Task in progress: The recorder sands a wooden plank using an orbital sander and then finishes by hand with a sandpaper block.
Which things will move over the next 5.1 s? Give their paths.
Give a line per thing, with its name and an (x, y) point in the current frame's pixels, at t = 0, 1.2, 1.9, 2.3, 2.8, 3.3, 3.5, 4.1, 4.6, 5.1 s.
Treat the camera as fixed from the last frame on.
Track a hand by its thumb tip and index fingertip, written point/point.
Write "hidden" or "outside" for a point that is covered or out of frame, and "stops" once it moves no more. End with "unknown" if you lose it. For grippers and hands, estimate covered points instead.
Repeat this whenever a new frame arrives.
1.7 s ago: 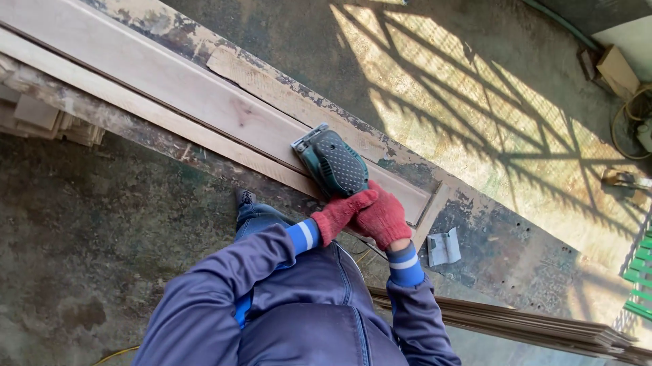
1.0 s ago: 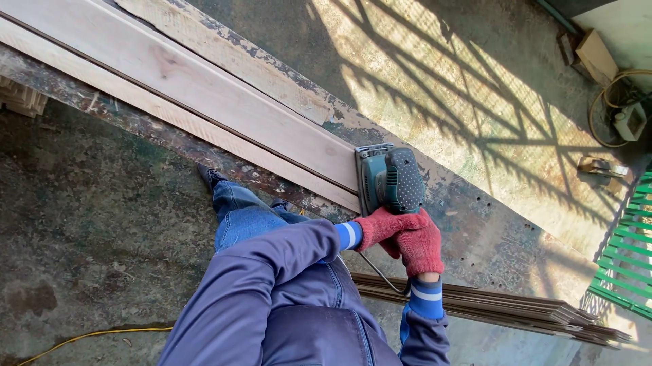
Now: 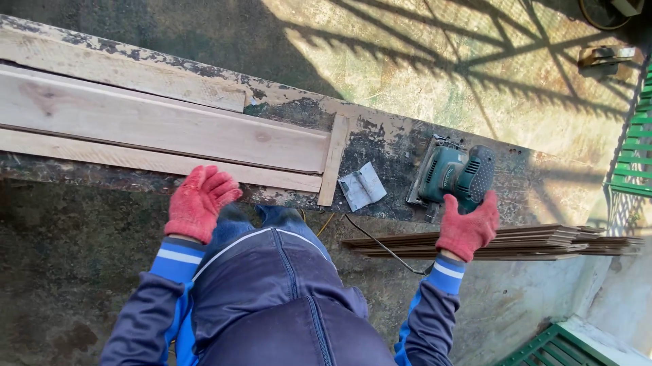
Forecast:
teal orbital sander: (453, 178) (478, 167) stops
blue-grey sandpaper piece: (362, 187) (166, 98) (71, 102) (140, 119) outside outside outside outside outside outside
long pale wooden plank: (122, 116) (122, 116) (122, 116) (202, 122) (225, 118) (213, 117) (210, 120) (198, 123) (191, 121) (190, 127)
left hand: (202, 167)/(212, 169) outside/(11, 260) outside outside outside outside outside outside outside outside
right hand: (441, 195)/(475, 196) (145, 126)/(157, 96) (58, 141)/(67, 101) (112, 124)/(141, 106) outside outside outside outside outside outside

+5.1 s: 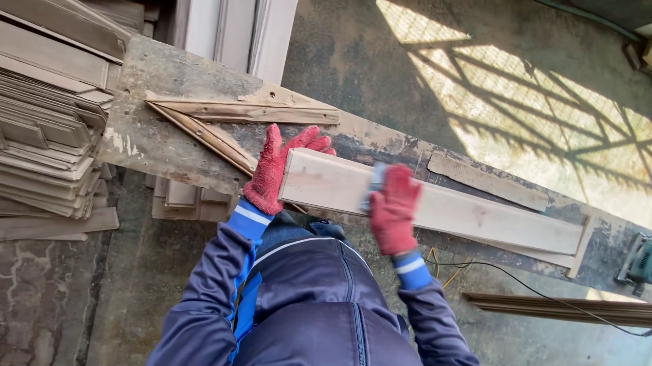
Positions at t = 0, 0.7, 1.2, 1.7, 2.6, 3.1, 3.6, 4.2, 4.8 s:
blue-grey sandpaper piece: (378, 187) (309, 172) (343, 173) (350, 177) (328, 170) (296, 165) (284, 159) (288, 160) (406, 197)
long pale wooden plank: (433, 209) (434, 205) (425, 202) (425, 197) (435, 188) (438, 189) (433, 189) (431, 190) (427, 199)
left hand: (267, 123)/(313, 126) (270, 122)/(309, 136) (269, 128)/(282, 146) (279, 130)/(281, 142) (267, 116)/(303, 120) (268, 116)/(302, 122) (264, 113)/(299, 117) (260, 111)/(296, 116) (289, 158)/(293, 149)
right hand: (366, 195)/(385, 167) (293, 200)/(308, 157) (336, 186)/(355, 157) (346, 186)/(366, 158) (310, 195)/(324, 158) (278, 195)/(288, 153) (268, 187)/(279, 147) (277, 188)/(289, 149) (398, 199)/(414, 183)

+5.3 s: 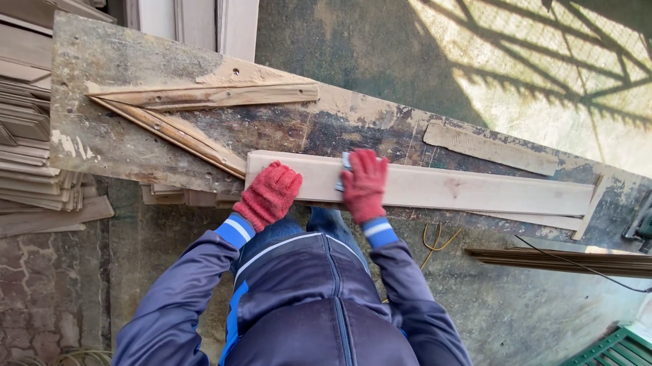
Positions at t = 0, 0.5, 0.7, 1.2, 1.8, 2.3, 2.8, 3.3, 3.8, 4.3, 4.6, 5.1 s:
blue-grey sandpaper piece: (347, 170) (377, 183) (345, 178) (308, 173) (279, 167) (392, 176) (381, 187) (336, 175) (326, 173) (310, 172) (367, 180) (296, 157)
long pale wooden plank: (420, 188) (422, 190) (420, 186) (416, 190) (423, 187) (426, 181) (431, 178) (422, 179) (422, 174) (414, 178) (413, 181) (420, 178)
left hand: (293, 191)/(304, 177) (296, 193)/(305, 178) (296, 192)/(305, 178) (275, 191)/(278, 182) (275, 190)/(277, 184) (275, 188)/(276, 180) (279, 188)/(278, 179) (278, 187)/(279, 178) (278, 184)/(277, 175) (272, 181)/(272, 174) (269, 185)/(270, 174) (272, 180)/(258, 168)
right hand: (343, 173)/(352, 155) (375, 179)/(381, 169) (340, 174)/(346, 166) (302, 166)/(308, 162) (276, 165)/(286, 160) (385, 177)/(393, 158) (368, 192)/(378, 166) (327, 186)/(332, 159) (317, 195)/(317, 166) (303, 199)/(298, 170) (352, 200)/(352, 172) (284, 181)/(282, 151)

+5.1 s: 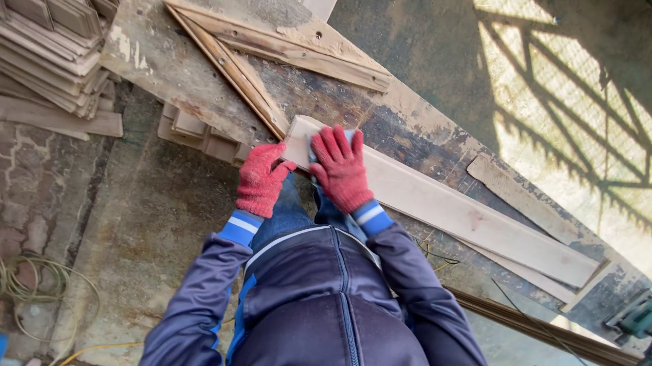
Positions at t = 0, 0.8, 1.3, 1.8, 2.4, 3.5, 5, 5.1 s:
blue-grey sandpaper piece: (325, 148) (315, 153) (307, 149) (415, 181) (433, 193) (503, 228) (456, 194) (489, 207)
long pale wooden plank: (440, 206) (434, 210) (438, 210) (453, 202) (459, 201) (489, 208) (474, 208) (474, 210)
left hand: (294, 164)/(283, 148) (274, 160)/(276, 159) (274, 158)/(276, 158) (274, 152)/(269, 150) (390, 149)/(388, 131) (421, 167)/(424, 153) (401, 172)/(399, 155) (400, 172)/(399, 154)
right hand: (306, 169)/(313, 139) (297, 171)/(304, 143) (288, 169)/(292, 141) (401, 180)/(422, 162) (420, 191)/(441, 176) (498, 224)/(525, 223) (444, 199)/(465, 180) (470, 207)/(491, 190)

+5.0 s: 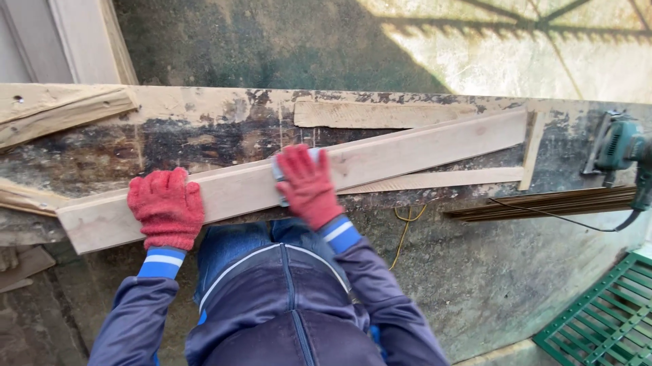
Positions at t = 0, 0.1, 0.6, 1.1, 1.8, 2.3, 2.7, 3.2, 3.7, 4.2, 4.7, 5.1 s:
blue-grey sandpaper piece: (288, 170) (334, 162) (336, 159) (317, 178) (346, 170) (342, 166) (297, 166) (274, 171) (261, 173) (395, 143) (387, 144) (409, 143)
long pale wooden plank: (316, 173) (314, 175) (311, 175) (307, 179) (295, 179) (294, 175) (295, 172) (294, 170) (301, 171) (296, 167) (314, 166) (323, 163)
left hand: (198, 188)/(184, 172) (197, 188)/(182, 172) (198, 186)/(181, 172) (197, 186)/(181, 172) (192, 188)/(178, 174) (190, 188)/(177, 175) (187, 189)/(176, 175) (183, 189)/(174, 175) (182, 186)/(175, 173) (216, 166)/(208, 153) (293, 149)/(275, 136) (286, 146)/(271, 154)
right hand: (280, 181)/(285, 151) (316, 172)/(325, 143) (317, 171)/(325, 143) (304, 193)/(305, 163) (329, 194)/(330, 164) (320, 193)/(317, 164) (282, 205)/(273, 178) (261, 206)/(250, 177) (250, 190)/(248, 159) (385, 146)/(403, 124) (368, 154)/(377, 129) (392, 150)/(405, 128)

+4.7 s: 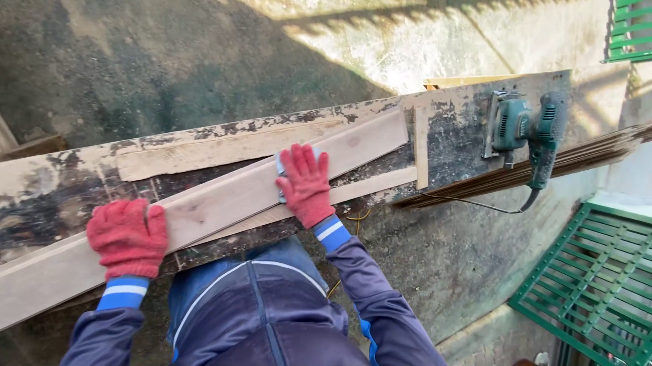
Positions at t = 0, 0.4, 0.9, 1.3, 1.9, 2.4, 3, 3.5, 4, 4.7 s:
blue-grey sandpaper piece: (292, 167) (318, 161) (313, 167) (308, 172) (306, 163) (373, 149) (377, 164) (370, 169) (354, 167) (367, 154)
long pale wooden plank: (209, 208) (223, 201) (214, 204) (206, 210) (220, 204) (225, 206) (232, 202) (250, 201) (255, 198) (259, 195)
left hand: (175, 197)/(151, 185) (167, 194)/(153, 206) (144, 189)/(139, 218) (129, 190)/(126, 221) (188, 182)/(164, 164) (197, 185)/(166, 162) (203, 176)/(175, 157) (208, 179)/(173, 163) (212, 178)/(175, 165) (217, 175)/(181, 162)
right hand: (273, 182)/(277, 153) (301, 171)/(310, 145) (299, 175)/(310, 150) (291, 181)/(304, 155) (289, 175)/(305, 151) (358, 157)/(377, 140) (369, 175)/(378, 159) (366, 178)/(378, 154) (348, 177)/(360, 153) (364, 157)/(373, 132)

